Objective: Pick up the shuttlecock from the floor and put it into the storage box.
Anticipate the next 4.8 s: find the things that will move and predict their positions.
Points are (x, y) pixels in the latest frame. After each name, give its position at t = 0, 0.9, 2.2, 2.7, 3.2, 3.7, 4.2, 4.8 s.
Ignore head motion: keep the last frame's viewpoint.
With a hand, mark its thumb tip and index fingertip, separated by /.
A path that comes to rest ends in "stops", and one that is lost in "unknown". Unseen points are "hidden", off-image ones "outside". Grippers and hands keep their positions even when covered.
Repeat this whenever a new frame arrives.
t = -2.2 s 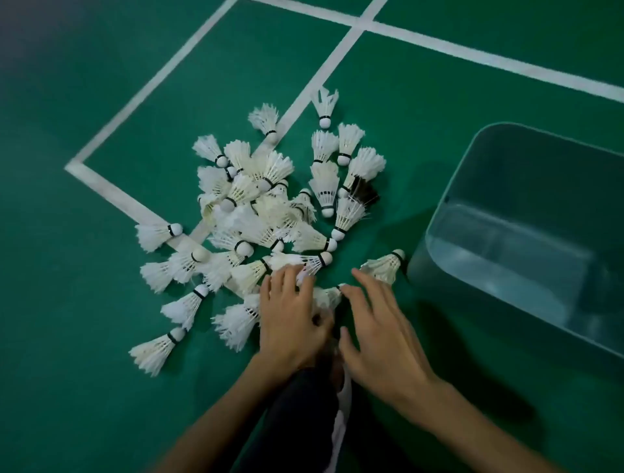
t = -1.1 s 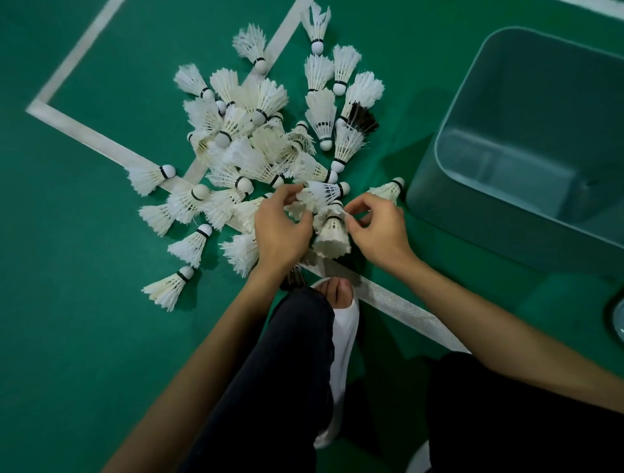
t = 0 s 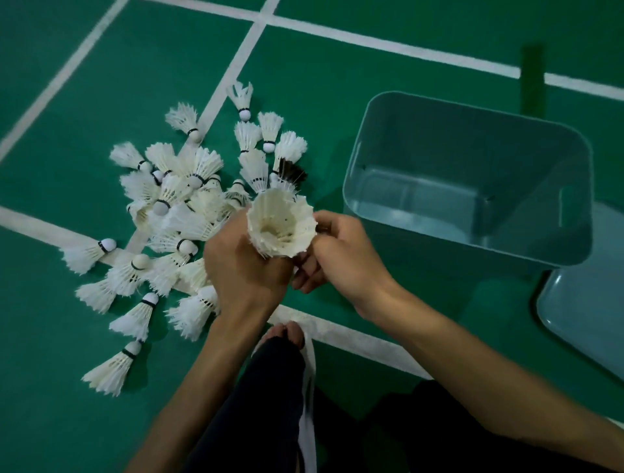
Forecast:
white feather shuttlecock: (281, 222) (468, 151) (377, 180) stops
white feather shuttlecock: hidden (450, 169) (416, 195) (415, 188) (411, 184) (395, 179) stops
white feather shuttlecock: hidden (422, 216) (410, 240) (396, 231) (383, 227) (396, 223) (411, 209) (421, 182)
left hand: (282, 236)/(277, 240) (435, 174)/(430, 169) (396, 223)/(409, 216) (403, 218)/(404, 210) (391, 200)/(390, 202) (392, 205)/(391, 197) (411, 191)/(412, 188) (379, 194)/(380, 179)
right hand: (308, 241)/(293, 241) (482, 147)/(507, 133) (392, 173)/(401, 171) (406, 187)/(419, 193) (417, 180)/(421, 180) (399, 170)/(402, 169) (425, 199)/(417, 182) (427, 175)/(432, 185)

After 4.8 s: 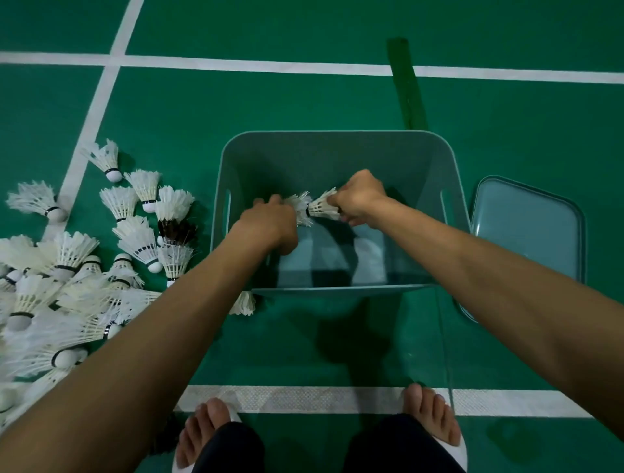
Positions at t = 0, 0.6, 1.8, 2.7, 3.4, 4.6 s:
white feather shuttlecock: (243, 303) (243, 303) (220, 292) (203, 320) (362, 202) (331, 208)
white feather shuttlecock: (139, 303) (139, 303) (139, 303) hidden (243, 172) (285, 196)
bluish-white shuttlecock: hidden hidden (206, 313) hidden (280, 264) (281, 258)
left hand: (280, 235)/(281, 215) (293, 237)/(295, 217) (204, 296)/(185, 329) (174, 302)/(162, 295) (286, 199)/(280, 187) (306, 217)/(306, 208)
right hand: (327, 199)/(336, 207) (320, 196)/(333, 202) (224, 331)/(218, 295) (220, 331)/(218, 327) (387, 199)/(389, 177) (338, 204)/(342, 204)

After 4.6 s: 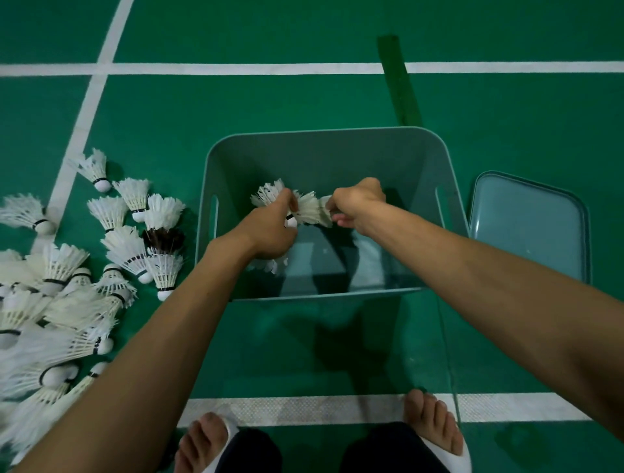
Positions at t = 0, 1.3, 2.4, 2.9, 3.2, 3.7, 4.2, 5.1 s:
white feather shuttlecock: (274, 200) (358, 206) hidden (339, 210) stops
bluish-white shuttlecock: (273, 263) (296, 279) (330, 207) (374, 196) (355, 199) (357, 208) (354, 215) (354, 215)
left hand: (296, 221)/(296, 211) (323, 258)/(333, 264) (317, 202)/(316, 201) (287, 205)/(300, 199) (281, 234)/(289, 216) (281, 229)/(293, 216) (181, 256)/(212, 239) (123, 292)/(83, 288)
right hand: (330, 206)/(334, 206) (370, 188)/(372, 189) (339, 193)/(351, 210) (391, 183)/(391, 189) (371, 185)/(370, 186) (371, 189)/(367, 192) (328, 197)/(316, 201) (153, 290)/(156, 238)

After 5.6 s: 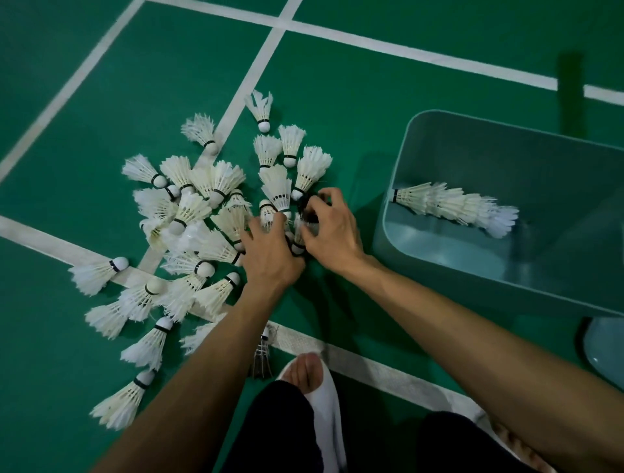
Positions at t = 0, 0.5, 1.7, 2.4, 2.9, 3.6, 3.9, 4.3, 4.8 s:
black feather shuttlecock: (309, 207) (321, 259) (590, 177) (548, 180) (552, 193) (524, 213) (522, 210) (518, 220) hidden
white feather shuttlecock: (300, 232) hidden (534, 207) (502, 211) (484, 222) (461, 213) (456, 214) (461, 215) (488, 212)
white feather shuttlecock: (268, 215) (286, 250) (442, 113) (481, 169) (423, 259) (407, 253) (403, 255) (405, 255) (421, 255)
white feather shuttlecock: hidden (289, 274) (455, 192) hidden hidden (439, 248) (434, 251) (436, 252) (458, 254)
left hand: (296, 254)/(282, 225) (304, 278)/(291, 270) (480, 201)/(454, 152) (499, 237)/(469, 196) (476, 241)/(462, 227) (455, 239)/(441, 227) (455, 239)/(433, 209) (453, 244)/(438, 225) (480, 248)/(457, 237)
right hand: (300, 224)/(310, 215) (312, 270)/(324, 277) (577, 185)/(588, 208) (541, 189)/(537, 208) (578, 179)/(573, 197) (544, 214)/(550, 206) (537, 202)/(542, 204) (526, 209)/(518, 208) (517, 199)/(517, 183)

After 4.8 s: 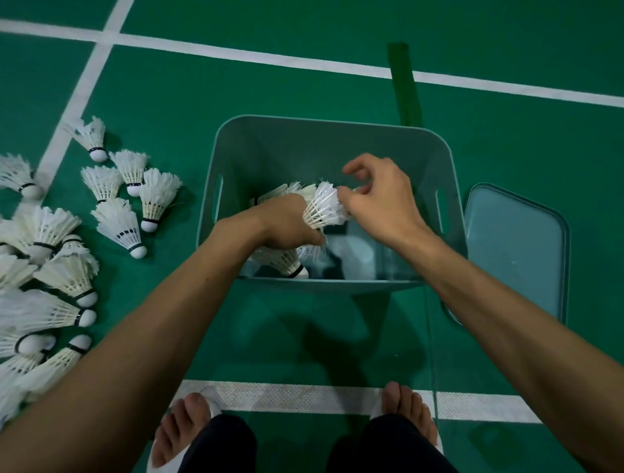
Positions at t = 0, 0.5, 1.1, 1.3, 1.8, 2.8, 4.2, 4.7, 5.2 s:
white feather shuttlecock: (325, 207) (312, 206) hidden hidden hidden (270, 238) stops
white feather shuttlecock: (283, 261) (279, 262) (281, 269) (281, 271) (278, 269) (283, 200) (295, 210) (297, 231) (272, 242)
white feather shuttlecock: (311, 254) (304, 254) (316, 271) (315, 267) (310, 256) (322, 236) (339, 225) (309, 236) (303, 237)
left hand: (327, 243)/(307, 236) (322, 241)/(308, 235) (325, 266)/(319, 249) (318, 261)/(316, 244) (301, 245)/(302, 251) (267, 174)/(269, 186) (284, 202)/(294, 202) (274, 240)/(282, 236) (261, 208)/(286, 192)
right hand: (343, 190)/(344, 173) (306, 202)/(322, 211) (293, 221)/(293, 220) (293, 228)/(289, 225) (295, 191)/(298, 216) (336, 224)/(342, 227) (352, 210)/(354, 215) (312, 225)/(315, 222) (319, 188)/(318, 201)

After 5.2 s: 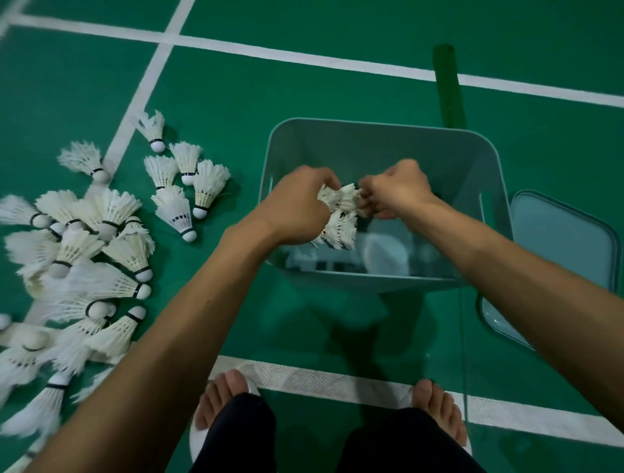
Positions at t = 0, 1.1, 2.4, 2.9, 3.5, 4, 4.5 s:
white feather shuttlecock: (209, 186) (194, 189) (195, 270) (338, 134) (372, 228) stops
white feather shuttlecock: (175, 212) (180, 194) (172, 307) (260, 205) (328, 226) (325, 228) (315, 240)
white feather shuttlecock: hidden hidden hidden (283, 176) (218, 221) stops
white feather shuttlecock: hidden hidden hidden hidden (338, 200) (344, 200) (383, 198)
left hand: (313, 199)/(336, 186) (187, 204)/(165, 194) (204, 262)/(201, 279) (306, 119)/(305, 153) (351, 171)/(358, 201) (353, 173)/(361, 204) (363, 181)/(358, 220)
right hand: (365, 185)/(363, 197) (195, 172)/(194, 172) (167, 249)/(191, 250) (337, 112)/(348, 126) (378, 220)/(379, 220) (382, 197)/(382, 201) (390, 195)/(399, 207)

